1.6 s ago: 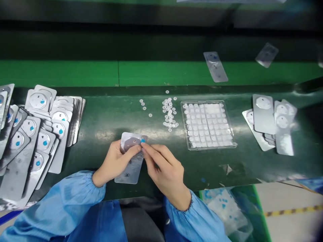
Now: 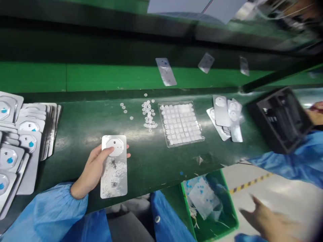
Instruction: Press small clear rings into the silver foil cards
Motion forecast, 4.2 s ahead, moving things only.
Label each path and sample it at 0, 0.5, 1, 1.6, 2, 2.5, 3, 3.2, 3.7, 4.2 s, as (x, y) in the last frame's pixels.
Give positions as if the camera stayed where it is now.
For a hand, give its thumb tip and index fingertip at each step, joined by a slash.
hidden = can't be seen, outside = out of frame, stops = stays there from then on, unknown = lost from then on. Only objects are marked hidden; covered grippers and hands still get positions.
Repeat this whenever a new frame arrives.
silver foil card: (114, 167) (113, 163) (119, 162) (117, 165) (119, 164) (119, 163) (119, 165) stops
small clear ring: hidden (147, 133) (135, 149) (128, 153) (129, 154) (128, 157) (128, 156) (126, 153) (125, 152) hidden
left hand: (119, 145)/(124, 142) (120, 145)/(123, 142) (122, 154)/(121, 140) (125, 156)/(127, 155) (125, 158)/(127, 147) (125, 158)/(128, 155) (128, 161)/(126, 146) (126, 159)/(113, 131) (125, 159)/(101, 129) (125, 156)/(114, 132)
right hand: (248, 196)/(240, 206) (152, 133)/(150, 132) (136, 146)/(135, 151) (130, 154)/(127, 156) (130, 154)/(130, 158) (128, 155)/(129, 162) (128, 157)/(129, 161) (128, 154)/(127, 158) (127, 154)/(126, 158) (126, 155)/(131, 156)

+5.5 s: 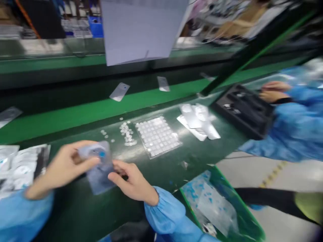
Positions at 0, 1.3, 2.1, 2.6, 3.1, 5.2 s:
silver foil card: (99, 168) (109, 202) (113, 205) (113, 204) (114, 204) (193, 123)
silver foil card: (120, 92) (120, 92) (120, 92) (120, 92) (120, 92) (50, 103)
left hand: (97, 158)/(95, 146) (100, 178)/(109, 176) (105, 180)/(116, 175) (104, 178)/(115, 174) (104, 177)/(114, 174) (65, 105)/(61, 99)
right hand: (110, 176)/(111, 174) (112, 183)/(106, 184) (115, 184)/(109, 183) (120, 182)/(115, 183) (120, 181)/(116, 186) unknown

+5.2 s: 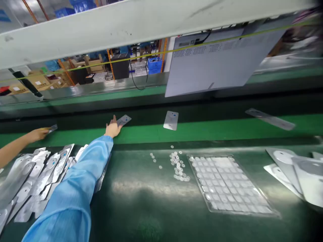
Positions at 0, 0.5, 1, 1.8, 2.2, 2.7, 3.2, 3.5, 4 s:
silver foil card: (122, 122) (142, 149) (142, 198) (144, 205) stops
left hand: (128, 123)/(125, 119) (147, 149)/(146, 149) (150, 183)/(152, 181) (143, 188)/(145, 188) (143, 184)/(153, 187) (152, 191)/(152, 199) (153, 191)/(153, 200) (149, 190)/(151, 201) (147, 187)/(150, 197)

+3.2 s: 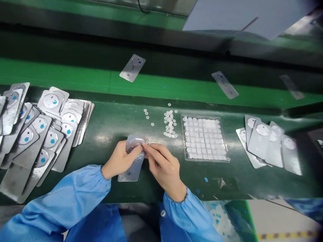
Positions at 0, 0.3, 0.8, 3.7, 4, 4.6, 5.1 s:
silver foil card: (132, 68) (132, 68) (132, 68) (133, 157) (127, 157) (127, 162) (127, 163)
left hand: (144, 146)/(141, 153) (139, 145)/(139, 154) (137, 142)/(138, 151) (146, 150)/(143, 138) (134, 142)/(135, 129) (129, 144)/(141, 138) (128, 141)/(140, 136)

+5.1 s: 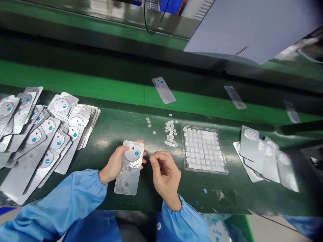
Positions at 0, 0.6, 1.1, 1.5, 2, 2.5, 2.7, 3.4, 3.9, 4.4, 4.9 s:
silver foil card: (129, 168) (130, 169) (129, 167) (130, 167) (129, 165) (127, 160) (129, 163) (133, 169) (133, 166) stops
small clear ring: (154, 132) (154, 132) (154, 132) (154, 132) (153, 132) (138, 208) (144, 206) (146, 162) (145, 160) (144, 156) (141, 154)
left hand: (132, 146)/(143, 143) (135, 150)/(144, 147) (134, 147)/(140, 139) (134, 146)/(136, 136) (132, 146)/(135, 136) (132, 148)/(127, 130) (137, 152)/(125, 128) (146, 165)/(150, 160) (146, 166)/(144, 158) (141, 158)/(141, 149) (139, 160)/(140, 144)
right hand: (151, 157)/(148, 160) (145, 157)/(140, 158) (247, 209)/(242, 213) (192, 167)/(186, 161) (154, 133)/(151, 133) (139, 214)/(136, 204) (145, 201)/(143, 203) (146, 161)/(147, 167) (146, 159)/(146, 164) (144, 157)/(144, 162) (143, 155)/(142, 160)

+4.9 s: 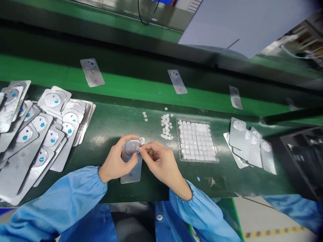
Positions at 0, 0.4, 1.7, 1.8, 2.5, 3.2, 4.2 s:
silver foil card: (132, 161) (133, 164) (112, 61) stops
silver foil card: (92, 73) (92, 73) outside (14, 32) (140, 146) (136, 144) (141, 146)
left hand: (137, 155)/(138, 138) (138, 151)/(122, 123) (73, 33)/(75, 37) unknown
right hand: (140, 149)/(140, 154) (136, 148)/(145, 157) (122, 94)/(124, 97) (123, 95)/(125, 97) (143, 156)/(142, 162) (144, 148)/(140, 139) (235, 202)/(233, 211)

